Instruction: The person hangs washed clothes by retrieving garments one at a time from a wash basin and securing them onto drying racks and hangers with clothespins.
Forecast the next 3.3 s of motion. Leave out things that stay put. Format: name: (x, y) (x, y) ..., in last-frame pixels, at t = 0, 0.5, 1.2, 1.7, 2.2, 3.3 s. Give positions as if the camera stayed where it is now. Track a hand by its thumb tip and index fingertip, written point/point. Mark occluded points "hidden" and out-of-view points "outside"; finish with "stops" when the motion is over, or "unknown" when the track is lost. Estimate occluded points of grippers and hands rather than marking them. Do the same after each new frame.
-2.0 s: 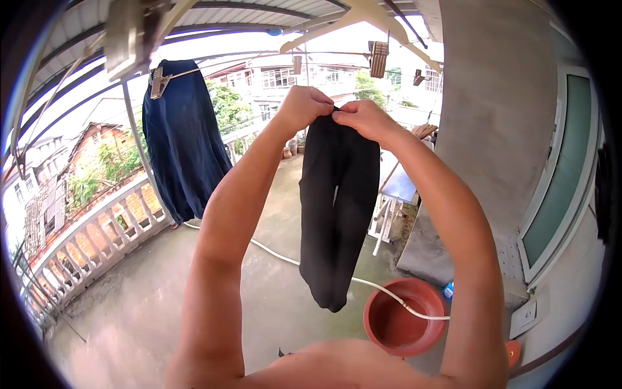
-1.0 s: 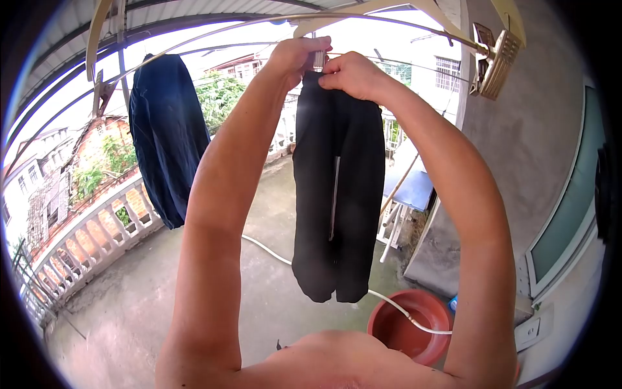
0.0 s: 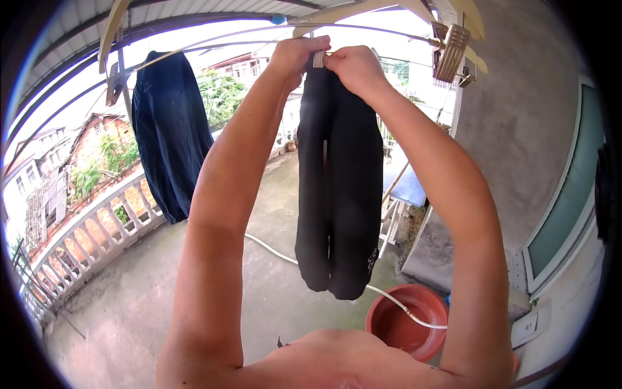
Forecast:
black drawstring shorts: (340, 175) (332, 176) (368, 183) (359, 170) (360, 171) (390, 173)
cream hanger with clips: (379, 5) (374, 8) (433, 30) (351, 17) (350, 14) (385, 13)
left hand: (328, 40)/(327, 42) (319, 41)/(318, 52) (318, 51)/(306, 70) (317, 47)/(305, 66) (313, 49)/(303, 67) (476, 70)/(464, 73)
right hand: (324, 61)/(329, 64) (351, 83)/(365, 94) (438, 109)/(437, 110) (446, 127)/(443, 123) (442, 98)/(446, 94) (455, 87)/(458, 85)

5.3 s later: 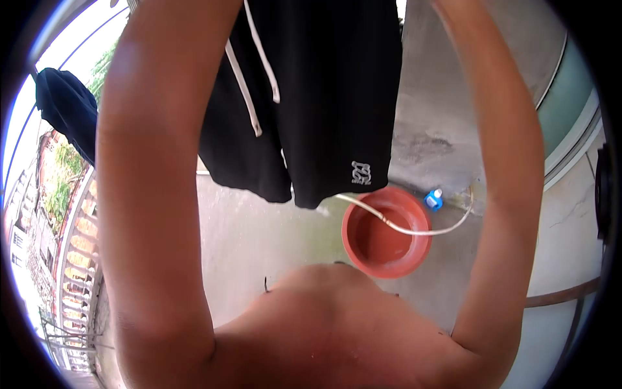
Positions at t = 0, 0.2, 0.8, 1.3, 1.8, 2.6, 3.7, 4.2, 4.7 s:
black drawstring shorts: hidden hidden (303, 72) (283, 82) stops

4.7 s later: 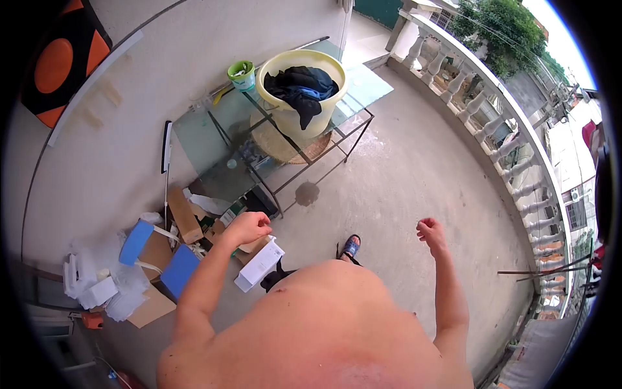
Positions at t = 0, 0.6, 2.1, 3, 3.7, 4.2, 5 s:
thin black trousers: (301, 82) (291, 77) (296, 72) (265, 295) (320, 357) (339, 358) (301, 357)
left hand: (270, 233)/(266, 227) (282, 222)/(276, 223) (302, 97)/(273, 93) (361, 359)/(326, 383) outside outside unknown
right hand: (419, 223)/(418, 223) (301, 71)/(310, 68) (302, 15)/(301, 10) (186, 300)/(187, 276) (358, 315)/(309, 328) (370, 359)/(322, 363) outside

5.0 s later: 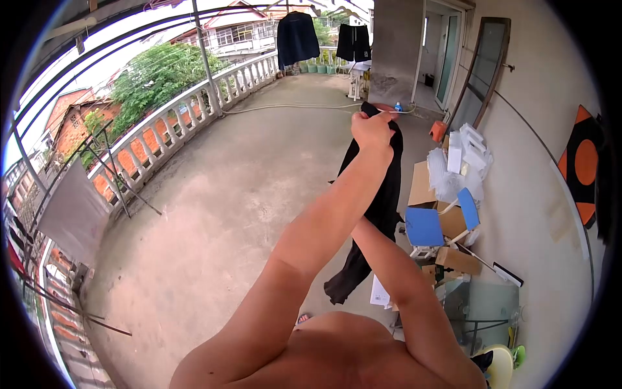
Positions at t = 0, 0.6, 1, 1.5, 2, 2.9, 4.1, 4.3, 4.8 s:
thin black trousers: (381, 209) (318, 181) (309, 151) (286, 133) (250, 116) (190, 90) hidden hidden hidden
left hand: (384, 113)/(372, 111) (283, 144)/(283, 148) (277, 132)/(278, 127) (246, 112)/(247, 116) (222, 109)/(220, 112) (179, 69)/(177, 71) unknown
right hand: (329, 194)/(332, 187) (321, 144)/(325, 147) (317, 116)/(316, 120) (303, 111)/(303, 113) (261, 88)/(261, 89) (207, 32)/(210, 33) unknown

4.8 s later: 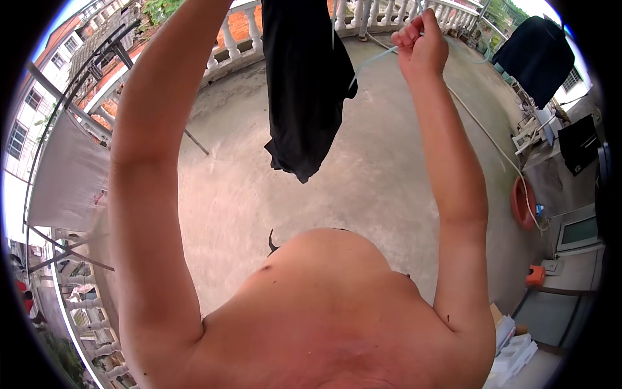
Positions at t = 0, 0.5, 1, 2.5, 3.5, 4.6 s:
thin black trousers: hidden (299, 92) (302, 90) (336, 117) (357, 112) (378, 108)
light blue wire hanger: hidden (481, 31) (371, 111) (416, 93) (448, 114) (514, 110)

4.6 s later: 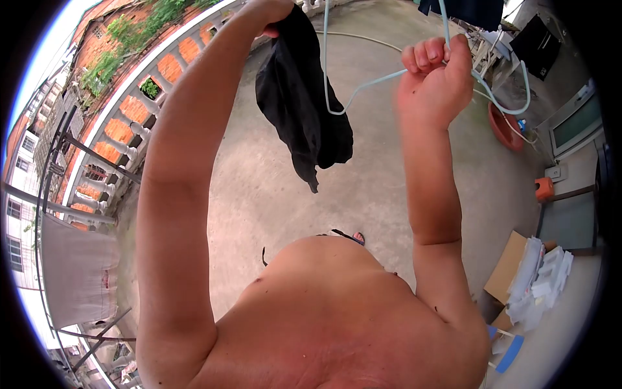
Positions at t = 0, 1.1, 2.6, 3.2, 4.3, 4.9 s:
thin black trousers: (301, 102) (337, 128) (436, 29) (459, 20) outside outside
light blue wire hanger: (408, 39) (369, 76) (461, 10) outside hidden hidden
left hand: (291, 10)/(286, 15) (286, 21)/(283, 29) outside outside outside outside
right hand: (460, 34)/(450, 57) (392, 67)/(397, 81) (476, 30)/(476, 29) (478, 3)/(480, 9) unknown

